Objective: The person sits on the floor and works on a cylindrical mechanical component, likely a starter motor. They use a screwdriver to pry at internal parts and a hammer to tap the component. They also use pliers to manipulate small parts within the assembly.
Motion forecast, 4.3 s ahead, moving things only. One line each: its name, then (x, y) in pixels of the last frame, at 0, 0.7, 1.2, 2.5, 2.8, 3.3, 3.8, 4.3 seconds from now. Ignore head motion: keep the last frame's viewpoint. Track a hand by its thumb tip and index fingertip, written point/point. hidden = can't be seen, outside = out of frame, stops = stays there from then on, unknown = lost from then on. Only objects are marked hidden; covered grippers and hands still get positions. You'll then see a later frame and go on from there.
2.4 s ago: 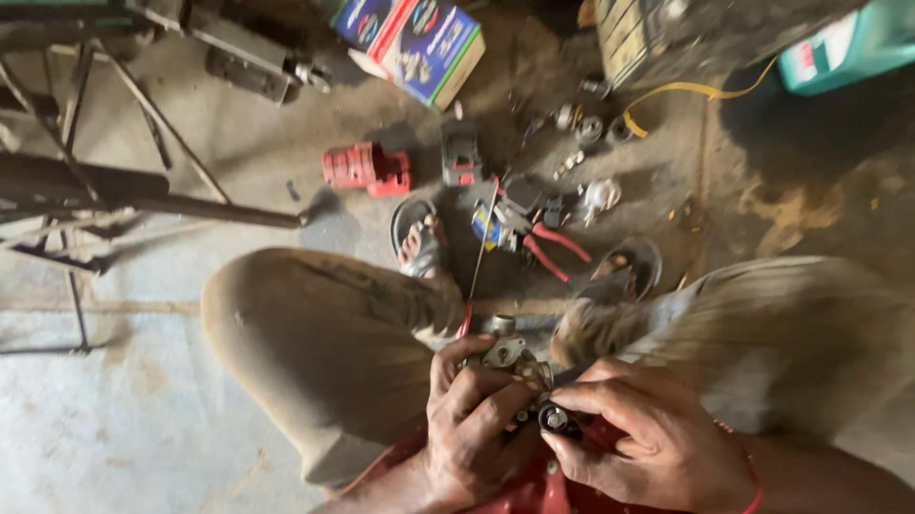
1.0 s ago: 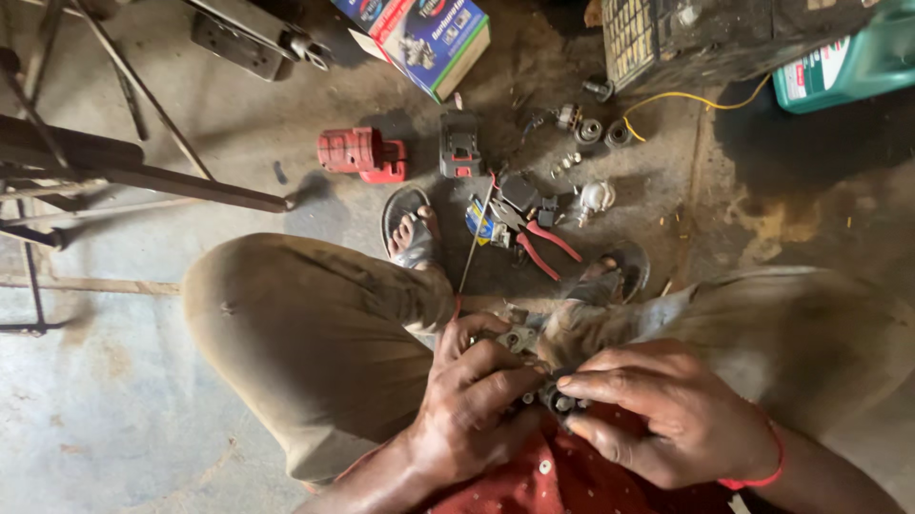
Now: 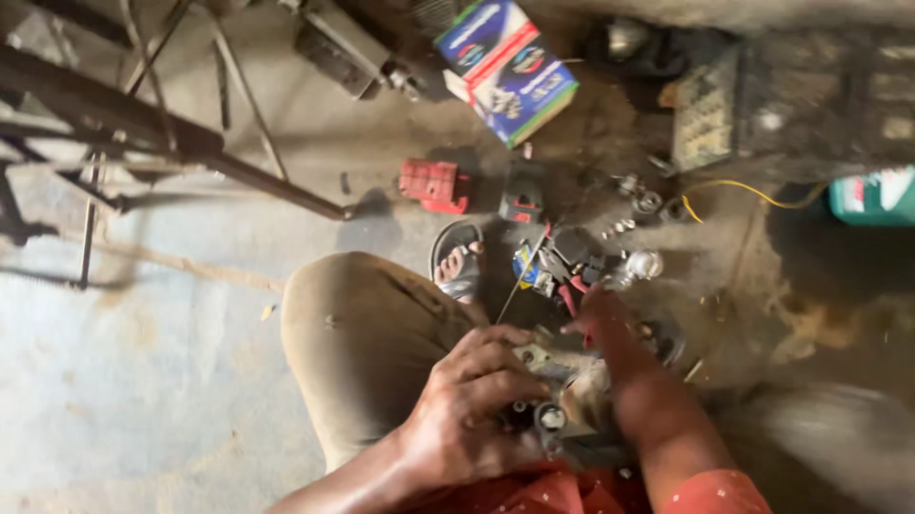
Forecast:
red-handled pliers: (566, 286) (583, 287) (682, 378) (652, 387) (677, 469) (702, 434) (565, 273) (632, 259)
metal carburetor with black cap: (535, 388) (537, 399) (507, 283) (498, 293) (523, 337) (530, 357) (522, 305) (498, 277)
left hand: (540, 442)/(539, 387) (542, 451)/(544, 399) (538, 329)/(537, 312) (526, 341)/(524, 323) (522, 374)/(533, 360) (522, 402)/(532, 367) (527, 354)/(542, 307) (529, 316)/(525, 291)
right hand: (540, 292)/(577, 272) (576, 300)/(612, 325) (699, 420)/(703, 396) (686, 430)/(672, 392) (721, 512)/(713, 475) (714, 506)/(689, 449) (544, 287)/(540, 240) (618, 298)/(619, 261)

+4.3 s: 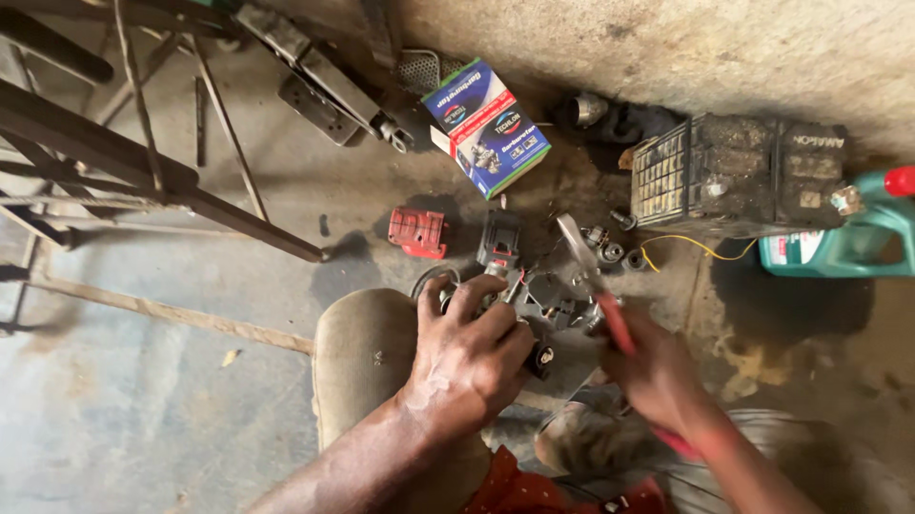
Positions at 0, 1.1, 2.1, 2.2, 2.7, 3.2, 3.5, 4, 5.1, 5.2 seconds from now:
red-handled pliers: (609, 307) (648, 397) (648, 407) (647, 407) (650, 417) (663, 423) (641, 414) (642, 418) (680, 489) (681, 511)
metal carburetor with black cap: (497, 326) (479, 325) (482, 329) (482, 329) (487, 333) (485, 332) (483, 331) (483, 332) (517, 387) (525, 399)
left hand: (526, 363)/(524, 339) (524, 360)/(521, 341) (522, 367)/(517, 347) (523, 369)/(517, 346) (523, 371)/(519, 351) (518, 371)/(518, 350) (520, 368)/(519, 349) (522, 369)/(517, 351) (534, 415)/(551, 377) (534, 443)/(547, 399)
right hand: (598, 344)/(597, 309) (702, 458)/(668, 401) (723, 479)/(674, 417) (724, 478)/(678, 416) (720, 475)/(671, 429) (709, 489)/(673, 429) (697, 492)/(648, 424) (710, 489)/(648, 426) outside/(700, 505) outside

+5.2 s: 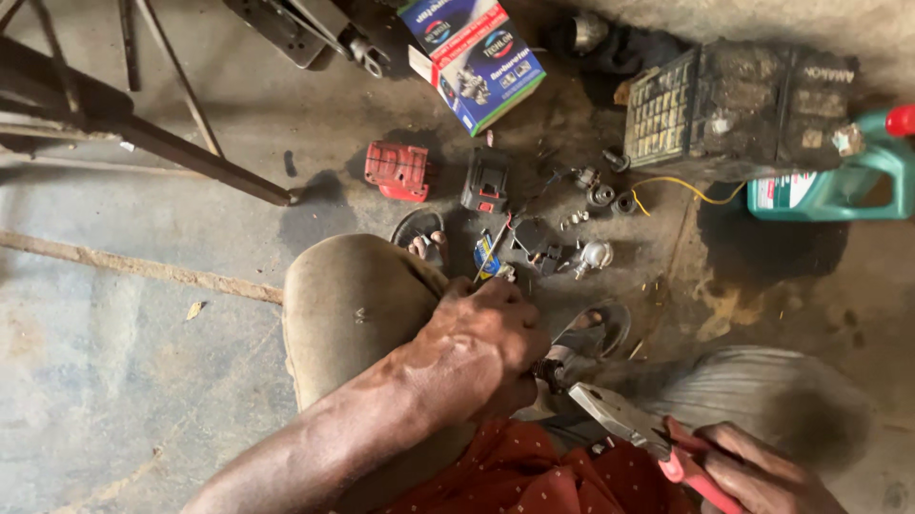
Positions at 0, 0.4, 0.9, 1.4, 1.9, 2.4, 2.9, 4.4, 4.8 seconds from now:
red-handled pliers: (665, 448) (725, 475) (647, 403) (640, 384) (652, 394) (653, 396) (653, 400) outside (626, 476)
metal carburetor with black cap: (519, 348) (512, 330) (508, 307) (497, 315) (487, 312) (486, 314) (486, 315) (503, 430) (501, 427)
left hand: (528, 392)/(542, 348) (526, 380)/(525, 321) (522, 350)/(520, 321) (529, 341)/(527, 332) (525, 345)/(527, 332) (526, 348)/(527, 333) (523, 343)/(526, 332) (517, 477)/(513, 437) (520, 473)/(513, 429)
right hand: (700, 468)/(692, 454) (707, 483)/(700, 449) (657, 457)/(644, 410) (684, 445)/(673, 388) (727, 472)/(698, 403) (728, 445)/(702, 401) (730, 463)/(708, 409) outside/(629, 509) outside/(661, 484)

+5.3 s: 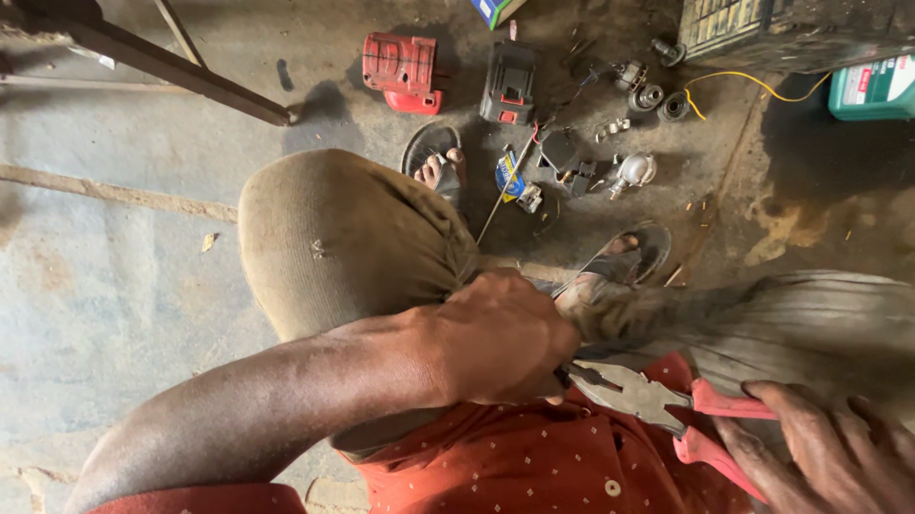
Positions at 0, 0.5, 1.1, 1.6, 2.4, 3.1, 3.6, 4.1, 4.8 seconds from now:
red-handled pliers: (682, 415) (677, 404) (683, 402) (690, 424) (683, 245) (548, 218) stops
metal carburetor with black cap: (526, 357) (524, 331) (523, 333) (524, 352) (516, 370) (501, 369) (509, 368) (525, 354) (517, 369)
left hand: (554, 399)/(546, 354) (551, 320)/(553, 314) (549, 337)/(546, 331) (542, 361)/(557, 354) (527, 409)/(538, 368) (507, 416)/(517, 360) (513, 409)/(532, 369) (539, 373)/(586, 299) (541, 404)/(585, 295)
right hand: (747, 484)/(733, 417) (712, 436)/(736, 394) (770, 428)/(737, 391) (711, 450)/(773, 430) (681, 295)/(667, 250) (551, 244)/(547, 204) (549, 396)/(559, 371) (534, 406)/(536, 361) (524, 426)/(531, 380)

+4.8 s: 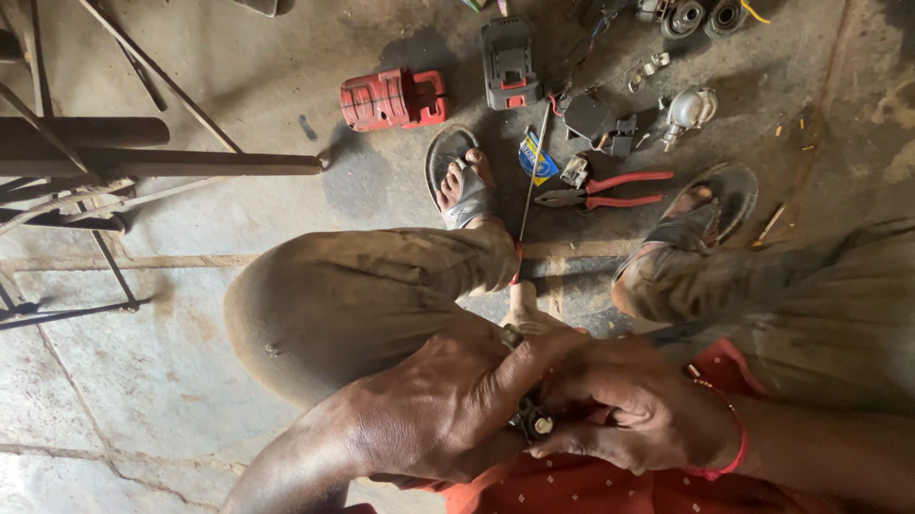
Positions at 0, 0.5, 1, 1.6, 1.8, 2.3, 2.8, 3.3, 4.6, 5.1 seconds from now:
metal carburetor with black cap: (523, 403) (526, 410) (530, 412) (529, 401) (518, 404) (541, 470) (595, 467) (601, 481) (538, 436) (549, 427)
left hand: (544, 443)/(573, 326) (544, 450)/(573, 315) (544, 440)/(584, 328) (547, 427)/(568, 312) (542, 431)/(552, 297) (577, 487)/(536, 433) (623, 510)/(574, 425) (626, 502)/(605, 445) (551, 495)/(538, 461) (567, 462)/(551, 409)
right hand: (549, 453)/(550, 405) (546, 463)/(512, 400) (547, 463)/(533, 404) (567, 429)/(552, 369) (577, 405)/(553, 353) (593, 459)/(559, 421) (657, 473)/(599, 380) (679, 466)/(635, 422) (587, 478)/(598, 424) (593, 442)/(576, 413)

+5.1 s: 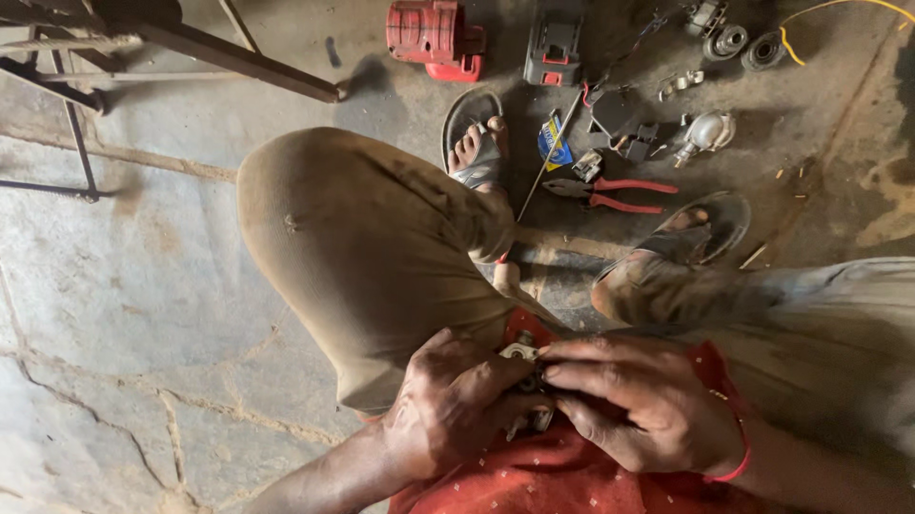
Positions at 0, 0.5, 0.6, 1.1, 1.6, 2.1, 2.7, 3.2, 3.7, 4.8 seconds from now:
metal carburetor with black cap: (528, 383) (534, 385) (536, 382) (533, 379) (535, 382) (541, 385) (536, 393) (545, 391) (533, 402) (534, 409)
left hand: (537, 420)/(535, 365) (540, 403)/(547, 358) (538, 400)/(545, 356) (539, 407)/(533, 378) (549, 413)/(538, 391) (553, 411)/(549, 396) (559, 419)/(542, 378) (566, 450)/(562, 389) (547, 447)/(551, 403) (549, 441)/(551, 414)
right hand: (566, 406)/(558, 373) (564, 395)/(568, 361) (564, 398)/(566, 350) (565, 404)/(546, 330) (560, 443)/(555, 372) (557, 449)/(569, 377) (580, 449)/(571, 361) (594, 426)/(633, 317) (593, 438)/(583, 394) (574, 454)/(591, 412)

